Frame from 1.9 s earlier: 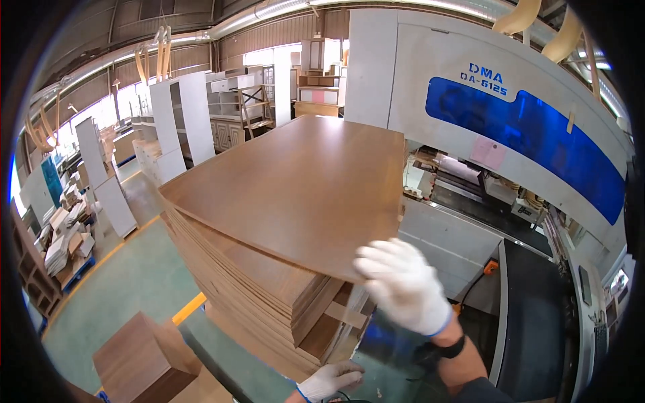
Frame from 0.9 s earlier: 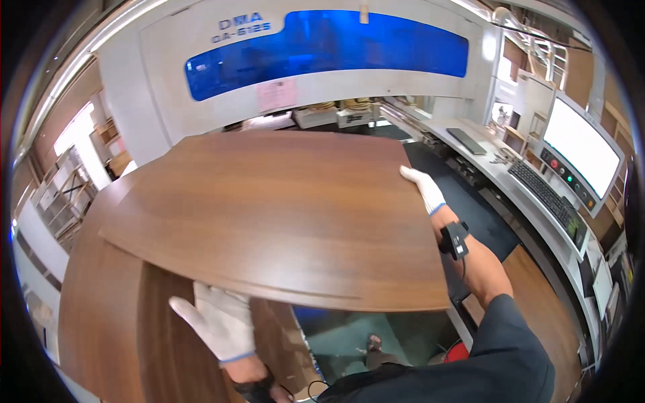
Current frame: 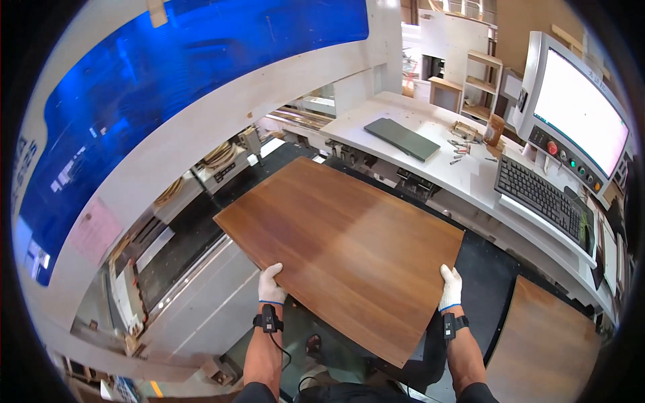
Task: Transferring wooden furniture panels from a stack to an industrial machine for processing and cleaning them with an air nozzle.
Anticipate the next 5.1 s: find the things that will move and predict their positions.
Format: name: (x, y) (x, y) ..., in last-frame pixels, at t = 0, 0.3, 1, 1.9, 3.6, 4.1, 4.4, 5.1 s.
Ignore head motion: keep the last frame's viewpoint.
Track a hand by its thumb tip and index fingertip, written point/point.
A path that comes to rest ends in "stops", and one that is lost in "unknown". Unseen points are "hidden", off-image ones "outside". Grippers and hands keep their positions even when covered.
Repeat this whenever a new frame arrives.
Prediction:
brown wooden panel: (338, 247) (331, 230) (329, 211) (316, 207) hidden hidden hidden hidden
left hand: (278, 267)/(278, 255) (275, 284)/(266, 274) (302, 266)/(300, 240) (291, 249)/(291, 225) outside unknown
right hand: (443, 267)/(442, 259) (430, 289)/(443, 287) (360, 315)/(382, 287) (350, 292)/(369, 268) outside outside outside unknown

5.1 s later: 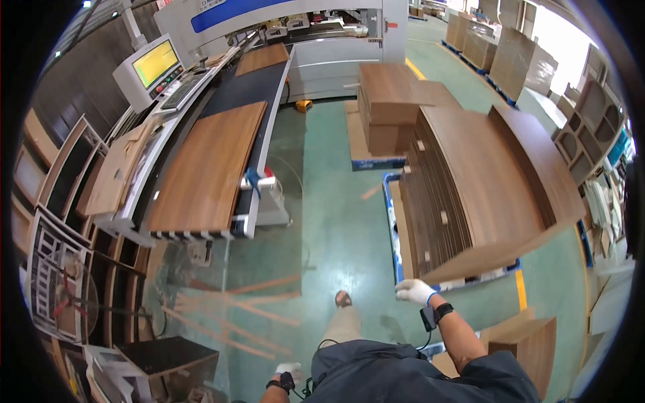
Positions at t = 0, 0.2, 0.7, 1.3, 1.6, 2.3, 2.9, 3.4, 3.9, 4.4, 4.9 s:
brown wooden panel: (262, 58) (262, 58) (262, 58) (262, 58) (266, 57) (271, 64) (240, 101) (224, 127) (219, 131) (230, 86) (230, 86)
brown wooden panel: (390, 83) (390, 83) (390, 83) (390, 83) (390, 83) (390, 83) (390, 83) (390, 83) (390, 83) (390, 83) (394, 105)
left hand: (299, 364)/(299, 368) (304, 301)/(304, 307) (333, 165)/(336, 171) (299, 91)/(305, 96) (298, 80)/(304, 85) (289, 81)/(291, 84) (251, 139)/(256, 146) (241, 175)/(230, 184) (220, 207)/(211, 219) (291, 73)/(292, 75) (352, 97)/(352, 104)
right hand: (397, 294)/(397, 289) (397, 265)/(398, 263) (387, 156)/(386, 160) (308, 74)/(309, 79) (293, 66)/(296, 70) (308, 57)/(307, 64) (285, 83)/(283, 90) (269, 98)/(268, 98) (262, 116)/(263, 118) (350, 86)/(354, 90) (432, 114)/(439, 117)

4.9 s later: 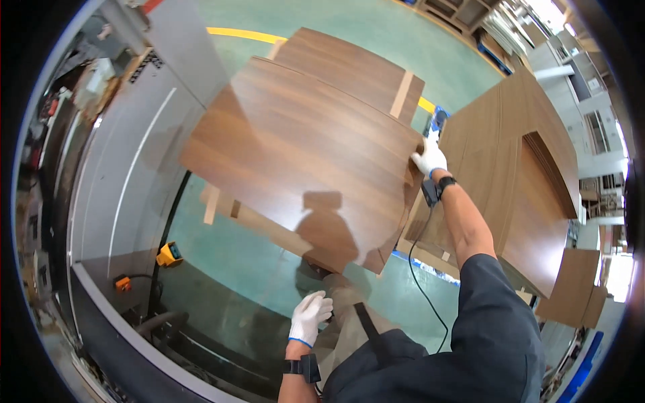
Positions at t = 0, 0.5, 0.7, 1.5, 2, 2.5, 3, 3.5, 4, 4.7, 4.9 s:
brown wooden panel: (307, 161) (310, 169) (320, 192) (168, 392) (121, 375) (103, 357) (94, 351) (94, 351) (88, 337) (98, 354) (98, 350)
left hand: (318, 296)/(324, 293) (305, 291)/(307, 282) (230, 309)/(242, 302) outside outside (182, 393)/(188, 389) (167, 348)/(171, 378) (160, 358)/(165, 378) (142, 350)/(147, 371) (137, 341)/(144, 360) (130, 347)/(139, 362)
right hand: (414, 152)/(423, 145) (406, 188)/(415, 190) (388, 257)/(390, 260) (262, 291)/(250, 282) (123, 319)/(114, 309) (103, 302)/(113, 298) (107, 302)/(103, 315) (101, 311)/(99, 323) (93, 301)/(87, 309) (93, 296)/(86, 307) (91, 284)/(85, 298)

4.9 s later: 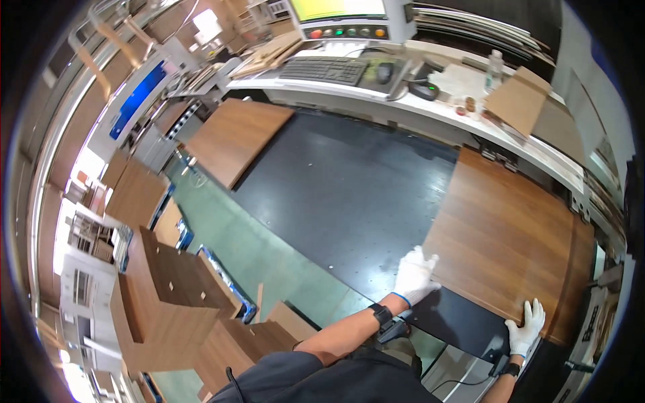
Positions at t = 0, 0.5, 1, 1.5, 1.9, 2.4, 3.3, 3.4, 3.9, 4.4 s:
brown wooden panel: (237, 136) (237, 136) (237, 136) (231, 145) (212, 139) (212, 130) stops
brown wooden panel: (509, 247) (492, 224) (492, 224) hidden hidden hidden hidden hidden hidden hidden
blue air nozzle gun: hidden hidden hidden hidden (157, 139) (157, 139) (157, 139) (157, 139) (154, 133) (144, 130)
left hand: (437, 279)/(432, 257) (315, 297)/(317, 293) (188, 226)/(191, 227) (177, 157)/(178, 157) (192, 155)/(193, 154) (180, 189)/(184, 192) (149, 189)/(151, 191) (149, 189)/(151, 191) (149, 154)/(150, 156) (155, 136)/(160, 137)
right hand: (511, 324)/(529, 303) (353, 278)/(349, 274) (273, 165)/(291, 160) (280, 152)/(293, 136) (285, 163)/(294, 142) (257, 194)/(258, 190) (164, 145)/(169, 144) (164, 145)/(168, 143) (160, 135)/(162, 135) (149, 135)/(150, 132)

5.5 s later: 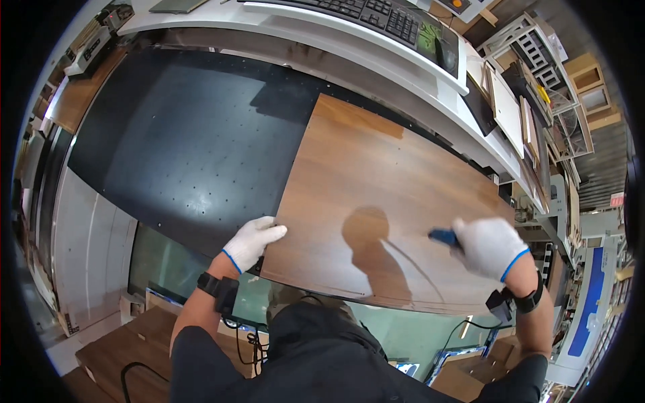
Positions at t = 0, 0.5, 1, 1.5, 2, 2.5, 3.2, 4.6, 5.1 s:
brown wooden panel: (378, 207) (375, 210) (382, 191) (395, 212) (397, 221) (390, 216) (397, 222) (403, 228) (408, 210)
blue air nozzle gun: (445, 238) (362, 92) (318, 283) (473, 117) (495, 141) (442, 85) (470, 119) (527, 254) (532, 216)
left hand: (284, 227)/(288, 228) (261, 223)/(293, 235) (256, 219)/(293, 239) (295, 236)/(301, 221) (298, 239)/(302, 221) (294, 238)/(295, 223) (293, 236)/(294, 224) (262, 206)/(260, 214) (264, 194)/(253, 216)
right hand: (461, 246)/(468, 238) (381, 103)/(381, 93) (366, 274)/(371, 264) (482, 132)/(484, 120) (500, 160)/(501, 144) (444, 102)/(449, 91) (481, 140)/(486, 129) (523, 267)/(525, 270) (531, 230)/(533, 233)

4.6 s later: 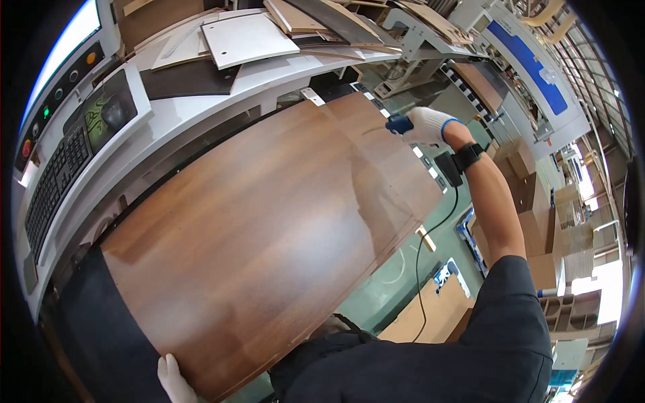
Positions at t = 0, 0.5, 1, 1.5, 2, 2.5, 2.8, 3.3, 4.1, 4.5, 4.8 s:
brown wooden panel: (262, 247) (245, 238) (216, 256) (249, 246) (283, 217) (309, 218) (304, 207) (318, 191) (366, 114) hidden hidden
blue air nozzle gun: (399, 125) (361, 89) (344, 100) (439, 226) (424, 234) (424, 234) (424, 234) (424, 234) hidden hidden hidden
left hand: (168, 357)/(175, 357) (156, 354)/(171, 368) (95, 374)/(99, 380) (134, 350)/(144, 365) (184, 307)/(188, 324) (212, 305)/(206, 322) (212, 311)/(204, 318) (252, 358)/(227, 352) (407, 238)/(404, 242) (446, 179)/(441, 176) (492, 158)/(488, 160)
right hand: (409, 140)/(417, 138) (375, 101)/(382, 99) (358, 112)/(361, 107) (453, 235)/(449, 226) (431, 235)/(423, 227) (418, 188)/(423, 185) (423, 183)/(424, 182) (424, 193)/(424, 192) (465, 248)/(460, 251) (485, 229)/(482, 234) (494, 208)/(491, 211)

